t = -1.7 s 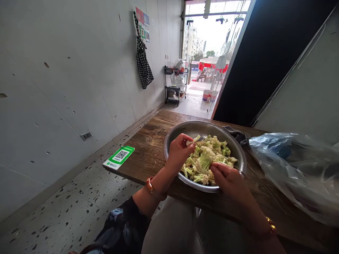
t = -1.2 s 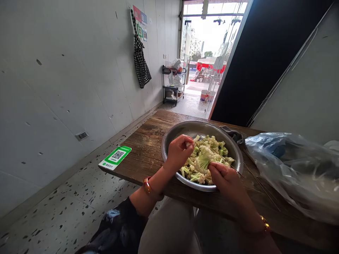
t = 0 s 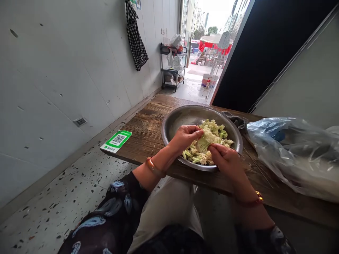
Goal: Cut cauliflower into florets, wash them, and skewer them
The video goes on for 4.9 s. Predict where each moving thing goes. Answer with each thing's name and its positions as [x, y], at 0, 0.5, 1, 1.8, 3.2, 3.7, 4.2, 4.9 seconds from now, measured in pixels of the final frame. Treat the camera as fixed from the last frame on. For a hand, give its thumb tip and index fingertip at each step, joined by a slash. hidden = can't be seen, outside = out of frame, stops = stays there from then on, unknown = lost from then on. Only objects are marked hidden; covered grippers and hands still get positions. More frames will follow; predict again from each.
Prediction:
bamboo skewer of cauliflower florets: [206, 140] [209, 134] [208, 135] [206, 138] [203, 141] stops
pale green cauliflower floret: hidden hidden hidden [199, 118] [198, 119] [200, 122] [199, 121] [201, 124]
left hand: [207, 131]/[202, 137] [197, 129]/[198, 131] [186, 143]/[187, 144] [195, 119]/[191, 121] [195, 124]/[191, 125] [198, 127]/[195, 127] [196, 125]/[196, 128] [201, 127]/[198, 136]

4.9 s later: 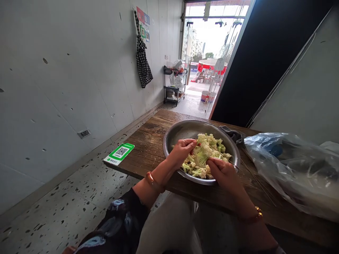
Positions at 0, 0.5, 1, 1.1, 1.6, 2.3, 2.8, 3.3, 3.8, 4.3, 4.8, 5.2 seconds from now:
bamboo skewer of cauliflower florets: [202, 153] [203, 151] [203, 153] [203, 152] [212, 145] [215, 143] [212, 145] [210, 145] [208, 146] [207, 148] [204, 152] [200, 154]
thin-stemmed cauliflower floret: hidden hidden hidden hidden hidden [192, 149] [194, 139] [191, 142] [189, 142] [189, 140] [190, 139] [193, 138]
left hand: [200, 142]/[198, 150] [199, 139]/[200, 146] [203, 144]/[200, 153] [205, 145]/[200, 155] [198, 152]/[196, 154] [196, 153]/[194, 153] [200, 138]/[195, 137] [196, 137]/[189, 136] [194, 139]/[190, 140] [194, 137]/[193, 135] [192, 136]/[190, 138] [194, 136]/[190, 137]
right hand: [207, 161]/[210, 172] [208, 161]/[209, 170] [207, 163]/[209, 173] [207, 163]/[209, 173] [216, 153]/[215, 164] [218, 153]/[216, 162] [216, 155]/[216, 165] [213, 155]/[215, 165] [211, 156]/[212, 166] [210, 157]/[210, 166] [209, 159]/[210, 169] [206, 162]/[209, 172]

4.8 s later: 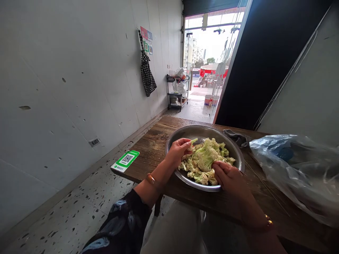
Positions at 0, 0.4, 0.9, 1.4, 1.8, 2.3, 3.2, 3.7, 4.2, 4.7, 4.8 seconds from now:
bamboo skewer of cauliflower florets: [206, 157] [203, 159] [202, 159] [202, 159] [203, 159] [203, 158] [205, 155] [201, 156] [203, 156] [217, 144] [216, 146]
left hand: [194, 142]/[192, 143] [195, 141]/[192, 143] [195, 143]/[192, 144] [195, 143]/[191, 145] [197, 144]/[193, 147] [198, 147]/[194, 149] [199, 144]/[202, 148] [198, 145]/[199, 149] [202, 148]/[203, 153] [192, 137]/[192, 140] [192, 138]/[191, 141]
right hand: [211, 165]/[213, 174] [209, 168]/[212, 178] [208, 167]/[213, 178] [209, 167]/[213, 177] [209, 168]/[213, 178] [210, 168]/[214, 179] [210, 165]/[216, 177] [207, 167]/[206, 172] [209, 168]/[208, 173] [222, 155]/[221, 165] [222, 155]/[220, 164]

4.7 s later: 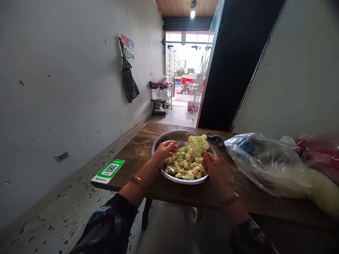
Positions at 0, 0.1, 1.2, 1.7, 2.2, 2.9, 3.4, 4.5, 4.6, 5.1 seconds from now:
bamboo skewer of cauliflower florets: [198, 145] [197, 147] [202, 146] [195, 149] [191, 150] [187, 155] stops
small cauliflower floret: hidden hidden hidden [173, 148] [173, 147] [180, 142] [180, 141] [182, 143] stops
left hand: [177, 141]/[177, 144] [177, 143]/[176, 145] [177, 158]/[181, 156] [177, 142]/[175, 145] [176, 143]/[174, 144] [178, 144]/[177, 145] [177, 144]/[177, 145] [181, 147]/[180, 148] stops
right hand: [202, 154]/[202, 163] [202, 154]/[201, 162] [205, 155]/[205, 165] [200, 157]/[201, 166] [195, 158]/[197, 165] [191, 162]/[195, 171] [191, 163]/[195, 171] [193, 164]/[197, 173] [193, 164]/[197, 172] [192, 163]/[193, 171]

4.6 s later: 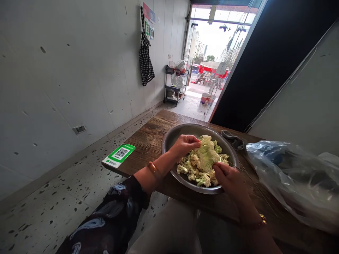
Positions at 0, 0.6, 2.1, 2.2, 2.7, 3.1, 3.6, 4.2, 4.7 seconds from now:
bamboo skewer of cauliflower florets: [207, 154] [206, 153] [213, 140] [214, 140] [216, 142] [215, 144] [214, 146] [216, 148] [214, 147]
left hand: [204, 145]/[201, 145] [204, 144]/[203, 146] [218, 141]/[211, 135] [219, 141]/[211, 135] [223, 146]/[214, 139] [218, 135]/[209, 134] [217, 133]/[209, 134] [222, 135]/[213, 136] [219, 134]/[212, 137]

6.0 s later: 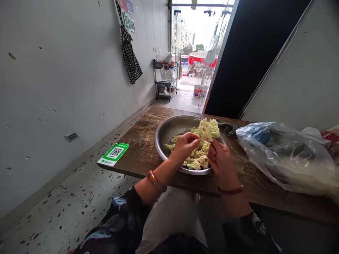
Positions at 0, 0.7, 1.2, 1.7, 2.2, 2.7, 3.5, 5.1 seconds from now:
bamboo skewer of cauliflower florets: [208, 131] [203, 132] [194, 134] [188, 132] [188, 132] [188, 132] [190, 133] [187, 137]
bundle of bamboo skewers: hidden hidden hidden hidden [256, 156] [254, 154] [240, 154] [246, 167]
left hand: [202, 140]/[200, 142] [196, 135]/[197, 134] [194, 134]/[195, 131] [189, 131]/[187, 132] [189, 131]/[188, 132] [190, 131]/[189, 132] [191, 132]/[190, 132] [187, 134]/[185, 134]
right hand: [211, 138]/[215, 150] [206, 139]/[205, 147] [202, 140]/[201, 150] [263, 160]/[255, 159] [275, 170]/[267, 165] [268, 171]/[263, 165] [253, 161]/[246, 157] [270, 182]/[268, 181]

